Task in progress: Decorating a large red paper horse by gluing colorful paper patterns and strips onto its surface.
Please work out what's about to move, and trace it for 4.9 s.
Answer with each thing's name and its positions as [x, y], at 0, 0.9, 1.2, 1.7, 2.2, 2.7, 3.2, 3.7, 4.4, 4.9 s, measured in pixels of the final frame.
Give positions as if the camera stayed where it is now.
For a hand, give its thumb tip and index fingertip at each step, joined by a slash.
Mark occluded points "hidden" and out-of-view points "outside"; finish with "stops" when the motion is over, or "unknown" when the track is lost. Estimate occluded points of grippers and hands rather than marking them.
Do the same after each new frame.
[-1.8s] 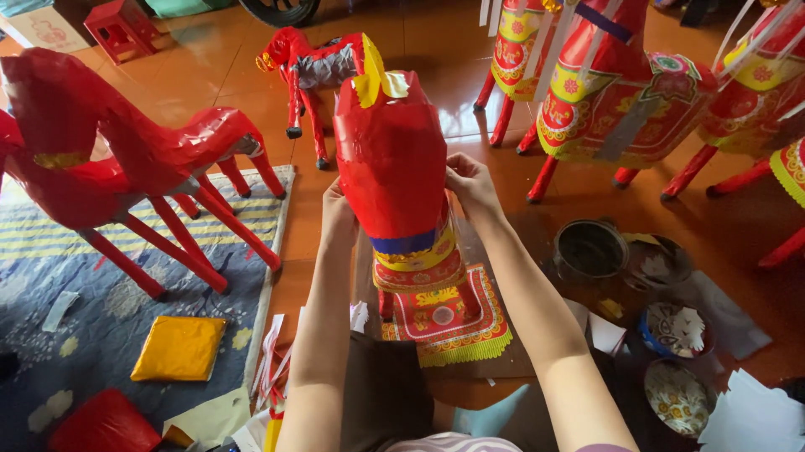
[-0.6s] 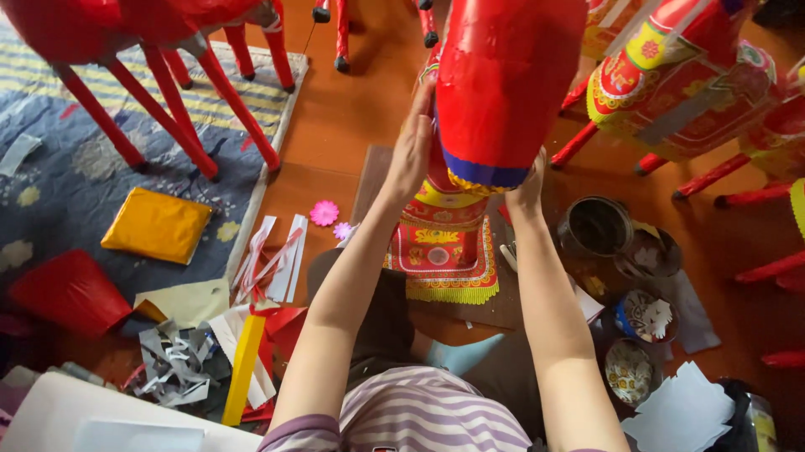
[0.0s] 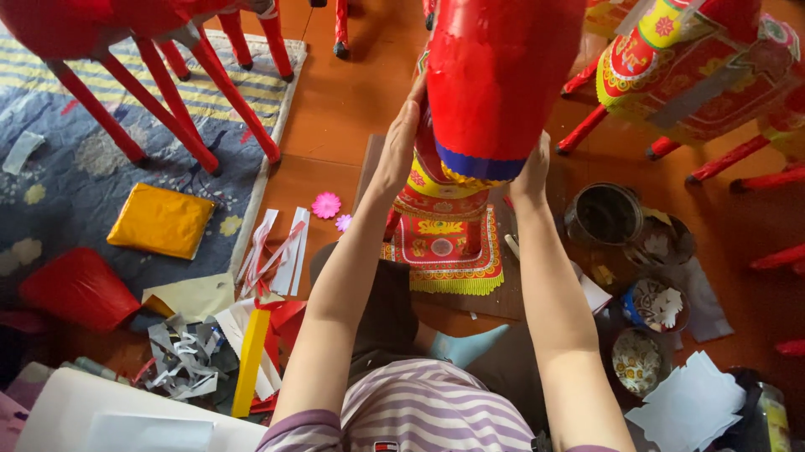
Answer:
white fringed paper strip: hidden hidden hidden hidden hidden [288, 278] [285, 279] [310, 230] [408, 315] [430, 305]
left hand: [408, 102]/[428, 72] [374, 130]/[399, 113] [297, 234]/[294, 228] [302, 245]/[298, 235] [261, 235]/[259, 235] [305, 229]/[298, 227] [304, 231]/[301, 228] [310, 224]/[307, 217] [422, 282]/[419, 264] [440, 291]/[440, 285]
right hand: [516, 135]/[520, 115] [543, 177]/[547, 173] [558, 291]/[562, 290] [568, 312]/[569, 308] [571, 308]/[568, 306] [571, 305]/[568, 305] [575, 307]/[571, 306] [501, 296]/[500, 296] [421, 282]/[424, 278] [434, 280]/[444, 280]

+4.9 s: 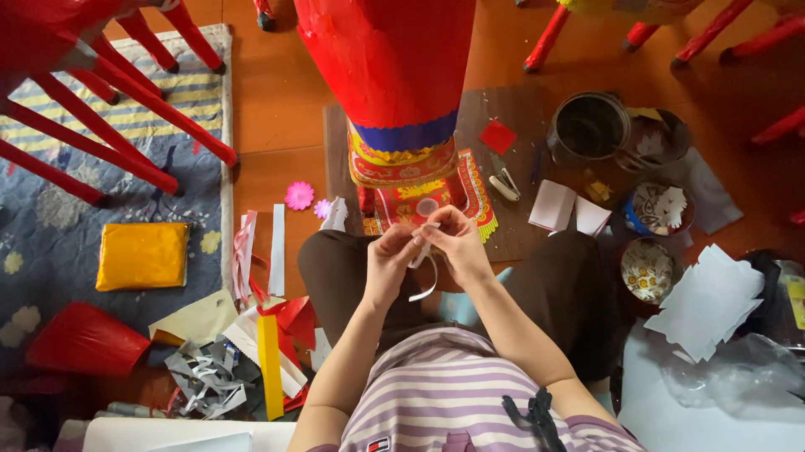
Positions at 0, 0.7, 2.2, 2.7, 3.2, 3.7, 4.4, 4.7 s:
white fringed paper strip: [420, 255] [387, 229] [409, 236] [425, 226] [413, 237] [406, 228] [372, 193] [349, 169]
white fringed paper strip: hidden [447, 235] [533, 144] [496, 148] [479, 171] [449, 199] [464, 127] [445, 158]
left hand: [427, 238]/[425, 232] [372, 211]/[373, 214] [424, 220]/[420, 222] [437, 220]/[434, 204] [427, 219]/[428, 201] [411, 215]/[408, 194] [333, 118]/[319, 100] [344, 135]/[327, 104]
right hand: [418, 229]/[428, 226] [488, 200]/[495, 195] [544, 130]/[546, 118] [451, 202]/[433, 205] [436, 214]/[422, 215] [455, 185]/[445, 182] [466, 79]/[473, 58] [458, 96]/[456, 73]

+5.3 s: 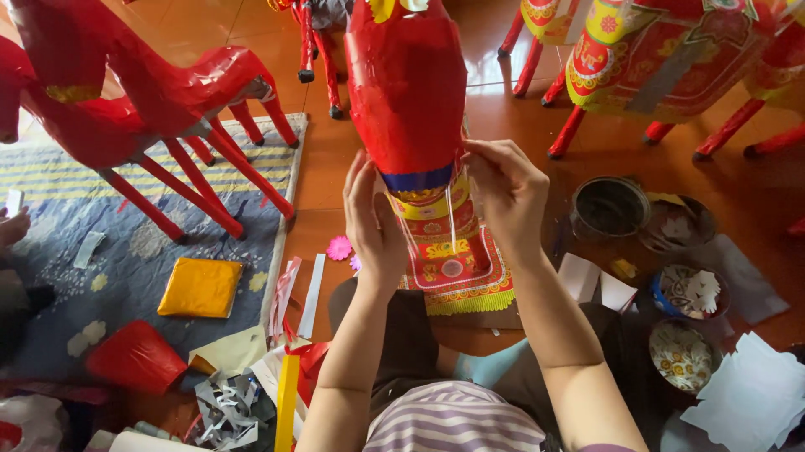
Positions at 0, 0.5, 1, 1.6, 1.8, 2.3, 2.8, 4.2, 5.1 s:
small round gold paper flower: hidden hidden hidden hidden hidden hidden hidden [688, 360] [612, 317]
left hand: [375, 196]/[366, 164] [382, 204]/[369, 166] [382, 207]/[369, 168] [380, 204]/[362, 167] [379, 208]/[365, 171] [372, 220]/[363, 182] [369, 286]/[370, 275] [375, 283]/[375, 283] [440, 302]/[441, 296]
right hand: [465, 158]/[464, 146] [470, 179]/[454, 155] [469, 180]/[452, 159] [483, 177]/[463, 157] [473, 178]/[455, 164] [482, 196]/[473, 180] [513, 305]/[517, 308] [680, 360]/[695, 361] [611, 321]/[634, 319]

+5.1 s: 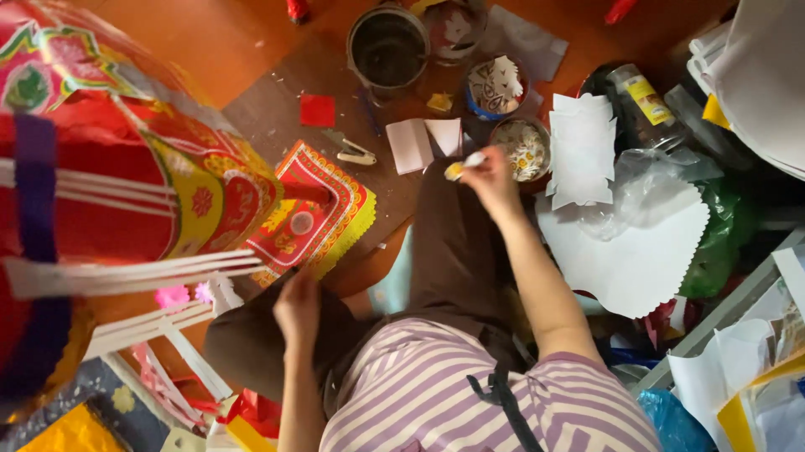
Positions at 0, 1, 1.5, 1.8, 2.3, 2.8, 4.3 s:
left hand: [312, 280]/[308, 274] [351, 287]/[348, 284] [351, 289]/[349, 287] [351, 288]/[348, 287] [352, 285]/[349, 284] [352, 285]/[351, 285] [265, 291]/[259, 285]
right hand: [457, 176]/[472, 160] [552, 325]/[553, 325] [533, 290]/[536, 287] [539, 295]/[539, 298] [540, 291]/[540, 292] [526, 302]/[527, 305] [370, 65]/[369, 68]

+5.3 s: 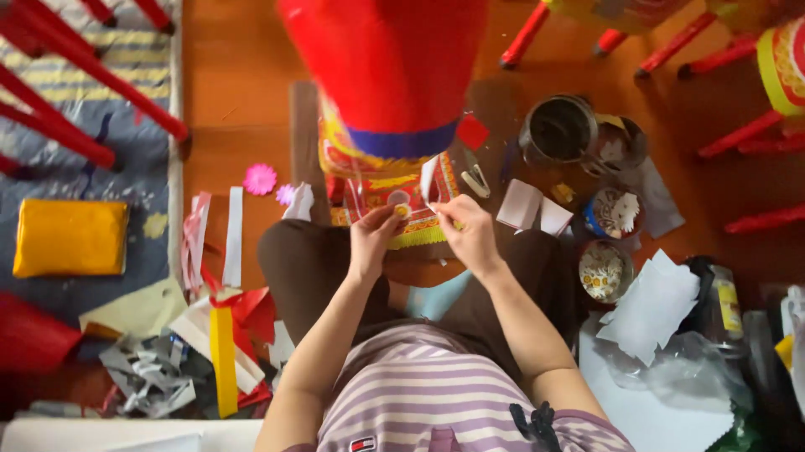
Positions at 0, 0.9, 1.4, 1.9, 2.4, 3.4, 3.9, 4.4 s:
small round gold paper flower: [401, 211] [395, 218] [394, 213] [332, 190] hidden hidden hidden hidden
small round gold paper flower: [455, 223] hidden hidden [456, 174] hidden hidden [421, 69] [370, 84]
left hand: [399, 215]/[396, 206] [394, 222]/[398, 213] [392, 218]/[393, 204] [334, 200]/[327, 184] [296, 122]/[275, 95] [300, 107]/[305, 54] [310, 138]/[295, 103] [307, 217]/[304, 206]
right hand: [439, 211]/[432, 207] [408, 224]/[396, 218] [410, 226]/[395, 219] [461, 182]/[454, 175] [450, 99]/[451, 77] [414, 126]/[442, 84] [449, 104]/[478, 59] [461, 224]/[464, 234]

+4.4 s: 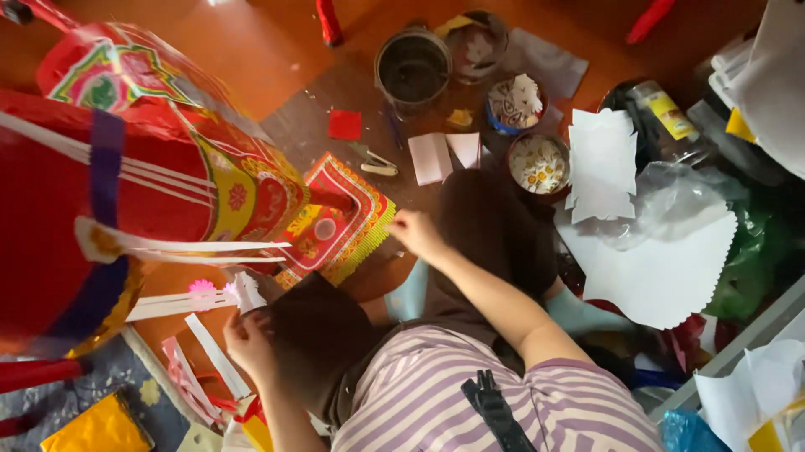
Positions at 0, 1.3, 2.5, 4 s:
paper horse eye cutout: hidden [529, 90] [414, 196] outside
paper horse eye cutout: hidden hidden [419, 207] [93, 285]
left hand: [246, 319]/[238, 311] [259, 314]/[262, 320] [312, 282]/[309, 276] outside
right hand: [384, 226]/[393, 231] [524, 113]/[527, 94] [420, 191]/[418, 186] [80, 276]/[99, 262]

